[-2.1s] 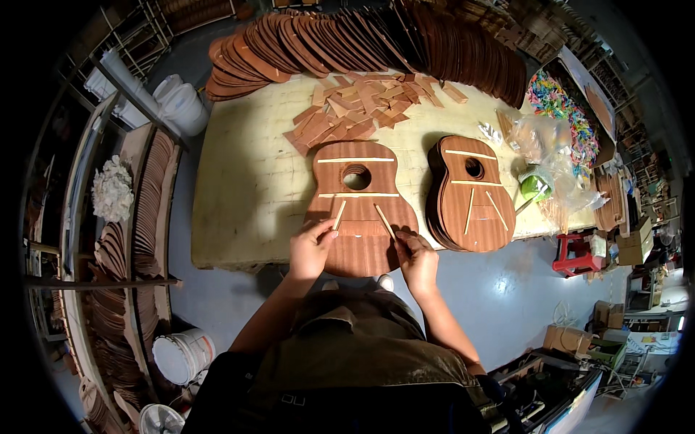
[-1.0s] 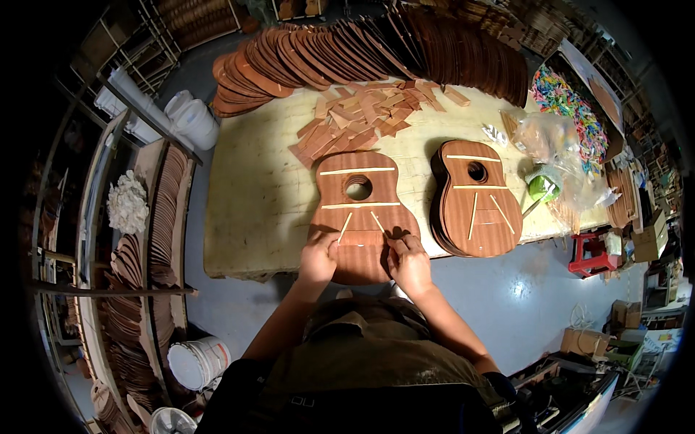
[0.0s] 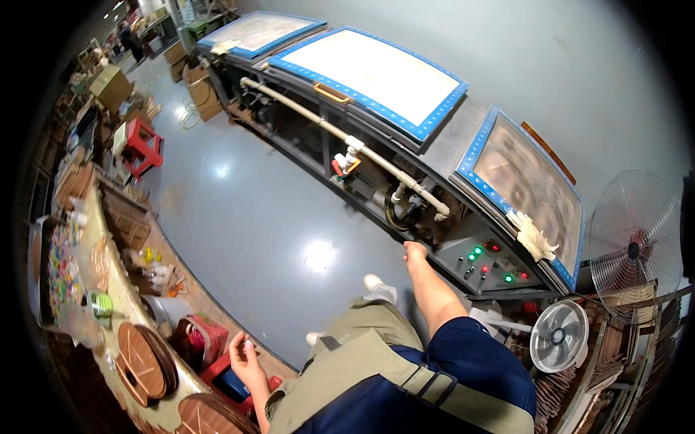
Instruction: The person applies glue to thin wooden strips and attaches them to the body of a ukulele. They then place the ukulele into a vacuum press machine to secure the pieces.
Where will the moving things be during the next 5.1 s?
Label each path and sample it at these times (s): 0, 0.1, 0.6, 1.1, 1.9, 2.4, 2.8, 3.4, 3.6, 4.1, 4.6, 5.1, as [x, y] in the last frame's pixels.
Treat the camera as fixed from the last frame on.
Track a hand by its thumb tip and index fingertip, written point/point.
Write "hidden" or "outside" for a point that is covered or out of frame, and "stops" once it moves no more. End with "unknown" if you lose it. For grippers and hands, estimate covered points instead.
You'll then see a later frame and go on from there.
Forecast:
braced ukulele soundboard: hidden hidden hidden hidden hidden hidden [541, 183] [505, 174] [505, 174] [504, 173] [521, 173] hidden
braced ukulele soundboard: hidden hidden hidden hidden hidden hidden hidden [558, 210] [539, 214] [548, 221] [599, 199] hidden
blue-framed press lid with dark stained membrane: [523, 193] [523, 193] [523, 193] [523, 193] [535, 193] [550, 182] [568, 174] [554, 168] [554, 168] [554, 168] [586, 154] [530, 190]
left hand: [248, 342]/[242, 333] [264, 333]/[259, 324] [328, 294]/[323, 288] [366, 244]/[365, 240] [415, 243]/[415, 239] [467, 217]/[470, 205] [533, 181]/[538, 168] [508, 177]/[511, 172] [509, 175]/[508, 174] [507, 174]/[509, 174] [501, 210]/[512, 199] [413, 225]/[410, 211]
right hand: [406, 243]/[404, 241] [410, 230]/[408, 231] [411, 235]/[407, 238] [521, 278]/[513, 276] [535, 257]/[529, 252] [564, 240]/[563, 238] [593, 210]/[594, 209] [568, 209]/[568, 209] [550, 215]/[552, 214] [556, 218]/[557, 218] [611, 169]/[620, 159] [527, 260]/[531, 233]

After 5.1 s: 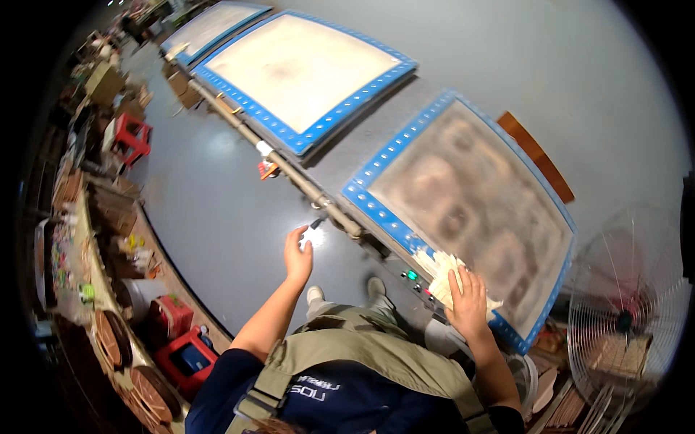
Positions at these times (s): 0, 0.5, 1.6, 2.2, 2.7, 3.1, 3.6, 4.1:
blue-framed press lid with dark stained membrane: [467, 212] [474, 190] [475, 216] hidden hidden hidden hidden [180, 13]
left hand: [309, 243]/[306, 228] [324, 236]/[300, 209] [194, 254]/[175, 254] [159, 251]/[156, 256] [138, 235]/[141, 240] [137, 160]/[138, 164] [144, 131]/[145, 135] [168, 90]/[172, 90]
right hand: [448, 305]/[456, 273] [437, 300]/[450, 272] [457, 277]/[463, 267] [225, 150]/[228, 155] [228, 117]/[224, 121] [184, 66]/[183, 69] [180, 69]/[182, 69] [181, 71]/[183, 71]

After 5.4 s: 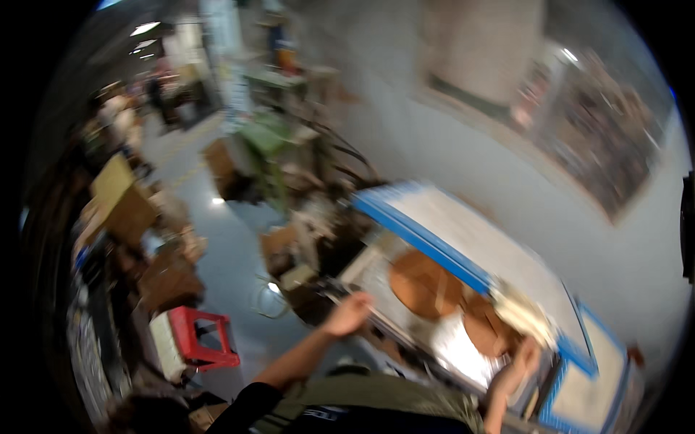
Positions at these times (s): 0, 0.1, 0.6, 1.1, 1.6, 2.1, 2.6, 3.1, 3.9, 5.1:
braced ukulele soundboard: [426, 284] [426, 284] [430, 281] [438, 274] [356, 373] hidden hidden hidden hidden hidden
braced ukulele soundboard: [491, 325] [491, 325] [497, 312] [489, 307] [467, 268] [284, 414] hidden hidden hidden hidden
blue-framed press lid with pale membrane: [478, 260] [482, 252] [502, 222] stops
left hand: [368, 306]/[370, 300] [394, 301]/[396, 294] [448, 277]/[449, 274] [445, 268]/[446, 264] [338, 338]/[332, 331] unknown
right hand: [531, 337]/[521, 337] [543, 331]/[535, 328] [550, 307]/[540, 312] [515, 302]/[519, 295] [467, 301]/[462, 295] outside unknown

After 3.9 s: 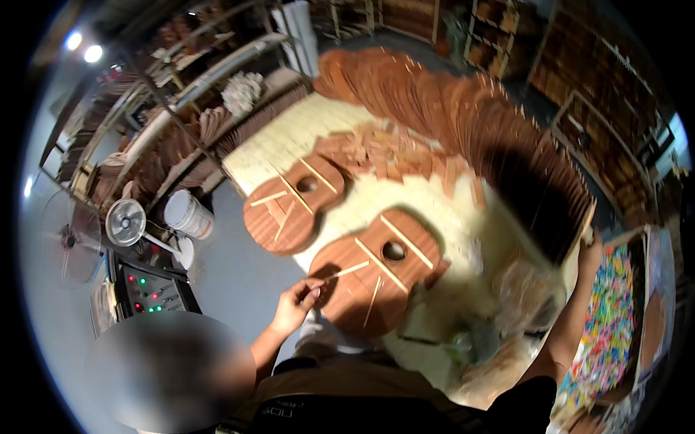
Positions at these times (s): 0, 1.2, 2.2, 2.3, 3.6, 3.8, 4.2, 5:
thin pale wooden brace strip: [268, 199] [268, 199] [293, 192] [299, 198] outside outside outside outside
thin pale wooden brace strip: [285, 221] [285, 221] [295, 229] [301, 236] outside outside stops
braced ukulele soundboard with pale bridge plate: [290, 204] [290, 204] [308, 207] [316, 212] outside outside outside outside
braced ukulele soundboard: [375, 273] [367, 230] [297, 178] [301, 174] hidden hidden hidden hidden
left hand: [318, 291]/[322, 284] [298, 307]/[310, 300] [250, 206]/[262, 209] [253, 206]/[267, 209] outside outside unknown
right hand: [583, 241]/[593, 232] [386, 289]/[402, 284] [311, 254]/[338, 248] [315, 267]/[343, 265] outside outside outside unknown

